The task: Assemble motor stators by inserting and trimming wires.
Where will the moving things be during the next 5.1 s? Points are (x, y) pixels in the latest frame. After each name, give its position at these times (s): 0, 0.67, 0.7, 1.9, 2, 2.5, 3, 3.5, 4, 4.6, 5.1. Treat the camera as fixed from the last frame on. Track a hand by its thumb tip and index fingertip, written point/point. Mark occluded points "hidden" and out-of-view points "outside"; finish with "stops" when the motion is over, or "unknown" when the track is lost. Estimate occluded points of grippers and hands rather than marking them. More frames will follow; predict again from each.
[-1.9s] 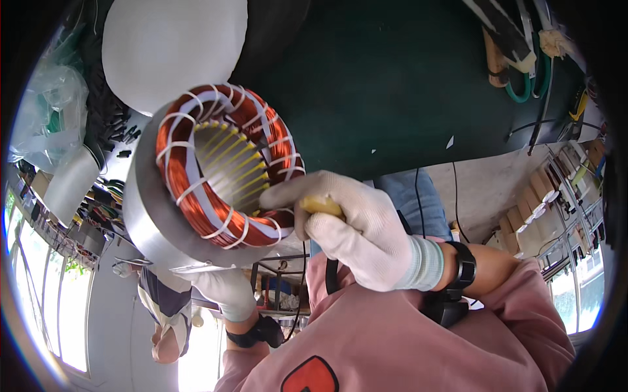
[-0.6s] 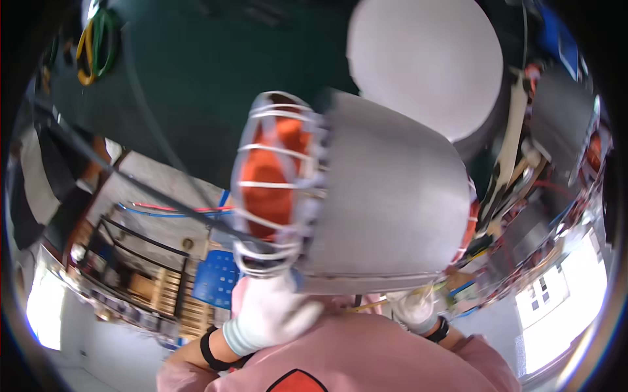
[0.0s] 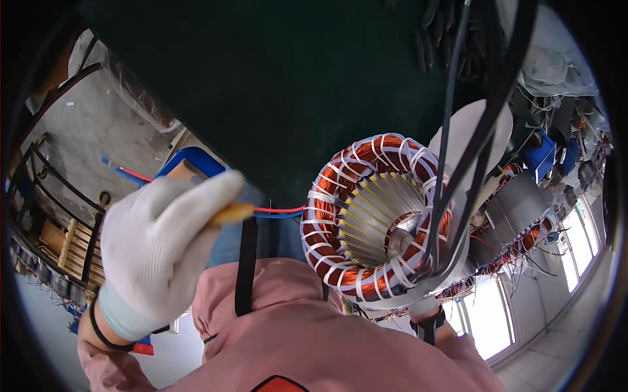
copper-wound stator with black leads: (388, 220) (393, 227) (392, 225) (416, 210) (411, 205) (340, 183) (326, 176) (356, 187) (477, 205) (396, 87) (369, 221)
flat yellow stick tool: (228, 214) (194, 213) (194, 212) (172, 194) (311, 150) (316, 281) (381, 207) (391, 237) (375, 228) (433, 204) (368, 270)
left hand: (232, 233)/(245, 204) (300, 219)/(294, 204) (303, 219)/(298, 203) (337, 194)/(319, 183) (284, 208)/(282, 194) (286, 277)/(290, 265) (210, 198)/(200, 120) (249, 208)/(232, 99) (289, 204)/(270, 80) (371, 228)/(366, 91) (260, 253)/(268, 165)
right hand: (434, 247)/(417, 239) (438, 230)/(422, 223) (438, 229)/(422, 223) (428, 231)/(416, 223) (415, 237)/(403, 230) (356, 273)/(327, 263) (382, 217)/(377, 217) (377, 214)/(376, 202) (367, 226)/(371, 212) (420, 232)/(416, 217) (368, 282)/(376, 265)

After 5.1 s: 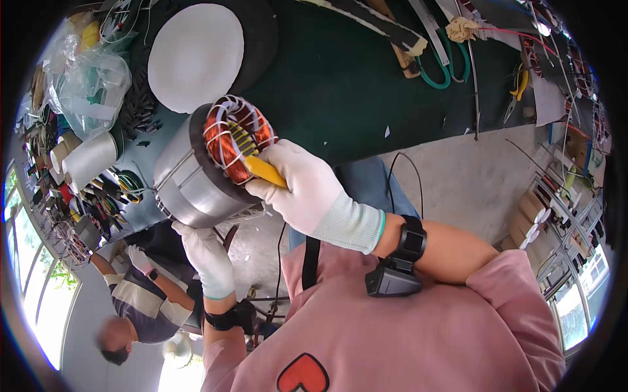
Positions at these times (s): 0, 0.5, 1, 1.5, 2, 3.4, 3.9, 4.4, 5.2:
copper-wound stator with black leads: (211, 165) (205, 153) (217, 159) (245, 143) (245, 145) (474, 305) (416, 340) (341, 358) (290, 365)
flat yellow stick tool: (267, 171) (318, 106) (317, 52) stops
left hand: (181, 226)/(185, 200) (151, 197)/(147, 178) (173, 187)/(194, 166) (219, 136)/(234, 127) (200, 142)/(219, 131) (486, 295)/(484, 292) (418, 342)/(417, 337) (343, 355)/(343, 350) (299, 361)/(299, 358)
right hand: (251, 185)/(256, 164) (300, 113)/(300, 85) (229, 127)/(233, 129) (259, 127)/(269, 127) (262, 97)/(267, 117) (451, 318)/(456, 307) (394, 336)/(397, 332) (321, 354)/(323, 350) (284, 364)/(286, 361)

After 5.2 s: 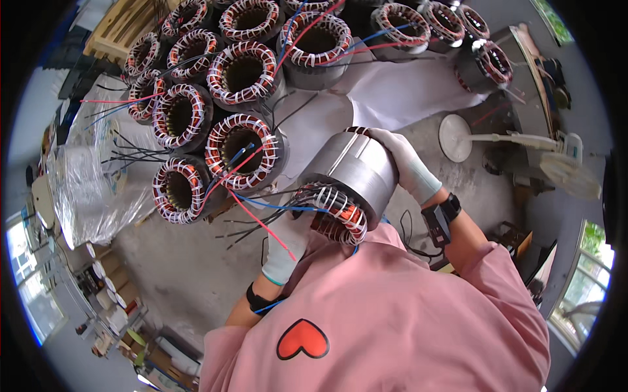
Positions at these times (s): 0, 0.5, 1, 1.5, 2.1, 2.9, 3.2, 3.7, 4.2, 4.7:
copper-wound stator with black leads: (345, 184) (329, 149) (329, 133) (326, 132) (314, 123) stops
left hand: (313, 211)/(311, 207) (318, 185)/(310, 181) (316, 157)/(306, 168) (319, 166)/(315, 177) (323, 195)/(314, 194) (320, 258)/(319, 255) (314, 284)/(314, 279) (317, 300)/(313, 295) (302, 374)/(298, 369) outside
right hand: (372, 131)/(358, 137) (324, 95)/(320, 105) (369, 113)/(355, 104) (352, 114)/(332, 102) (368, 116)/(359, 115) (351, 158)/(344, 158) (335, 173)/(328, 174) (323, 202)/(316, 204) (327, 214)/(320, 216) (355, 200)/(346, 200)

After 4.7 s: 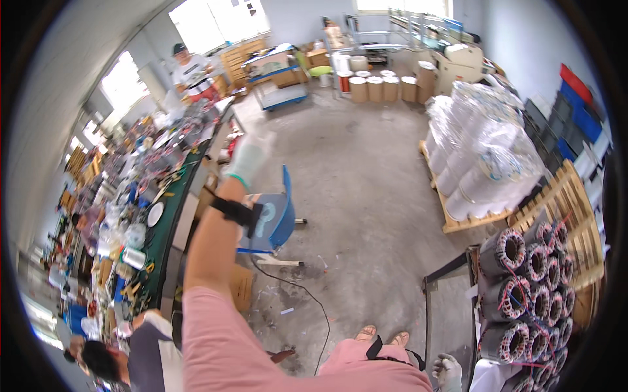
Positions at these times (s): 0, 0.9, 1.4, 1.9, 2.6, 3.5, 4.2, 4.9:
copper-wound stator with white-sleeved leads: hidden hidden hidden outside outside (355, 222) (310, 116) (236, 124)
left hand: (272, 132)/(269, 127) (447, 387)/(452, 387) outside outside outside (340, 229)/(334, 231) (303, 125)/(301, 131) (237, 136)/(237, 143)
right hand: (445, 359)/(442, 353) outside outside outside outside (383, 204)/(376, 211) (326, 106)/(325, 111) (239, 119)/(240, 123)

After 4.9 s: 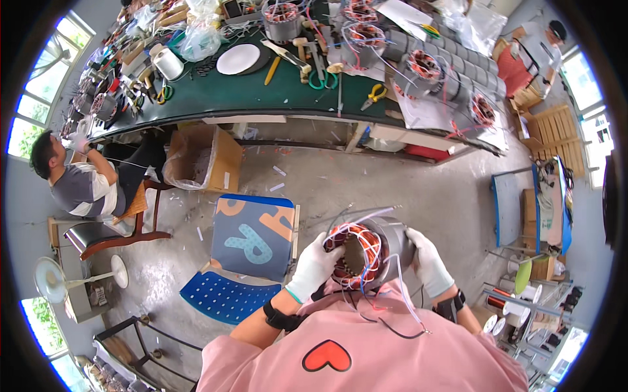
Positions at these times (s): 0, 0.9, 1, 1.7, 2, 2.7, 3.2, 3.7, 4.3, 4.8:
copper-wound stator with white-sleeved leads: (368, 253) (285, 103) (284, 103) (294, 116) (291, 110) (294, 112) (283, 96) (267, 99) (228, 68) (229, 58)
white round pad: (238, 59) (238, 59) (238, 59) (248, 62) (249, 56) (243, 78) (243, 70) stops
black round base plate: (262, 56) (262, 56) (262, 56) (265, 68) (264, 63) (237, 73) (219, 81) stops
left hand: (341, 249)/(333, 238) (263, 90)/(258, 95) (264, 90)/(258, 95) (235, 75)/(223, 74) (244, 62)/(242, 48) (239, 76)/(234, 65) (259, 82)/(254, 81) (243, 90)/(243, 96) (214, 76)/(211, 80) (219, 156)/(223, 154)
right hand: (408, 232)/(401, 230) (303, 91)/(295, 97) (303, 92)/(295, 98) (309, 91)/(301, 100) (307, 86)/(299, 94) (307, 85)/(301, 95) (308, 93)/(305, 99) (299, 81)/(295, 90) (259, 60)/(264, 62) (303, 163)/(308, 168)

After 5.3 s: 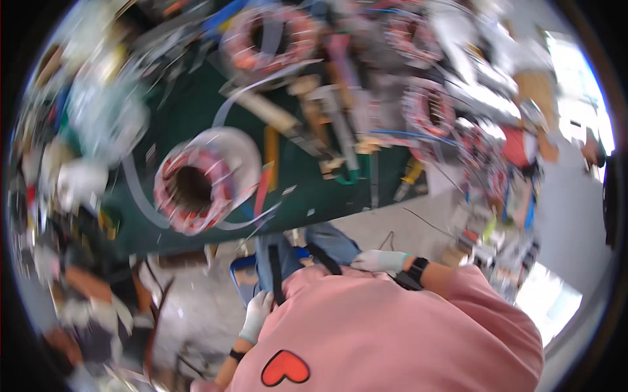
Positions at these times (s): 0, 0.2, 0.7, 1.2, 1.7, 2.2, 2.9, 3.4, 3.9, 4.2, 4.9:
blue chair with lettered cushion: (247, 277) (247, 277) (236, 292) (225, 293) (216, 273) hidden hidden hidden hidden hidden hidden
green-handled scissors: (351, 169) (351, 169) (351, 169) (351, 169) (351, 169) (351, 169) (351, 169) (351, 169) (351, 169) (351, 169) (416, 188)
left hand: (274, 297)/(273, 299) (285, 297)/(285, 298) (262, 257)/(250, 248) (264, 251)/(260, 244) (251, 316)/(251, 311) (244, 255)/(242, 253) (205, 233)/(209, 229) (236, 261)/(249, 258) (280, 244)/(284, 235) (283, 251)/(280, 242) (273, 233)/(276, 227)
right hand: (362, 274)/(353, 270) (378, 259)/(379, 259) (320, 215)/(330, 225) (330, 209)/(348, 217) (285, 225)/(297, 219) (308, 230)/(299, 233) (340, 340)/(333, 329) (346, 182)/(334, 170) (348, 176)/(356, 165) (363, 155)/(373, 141) (421, 179)/(427, 163)

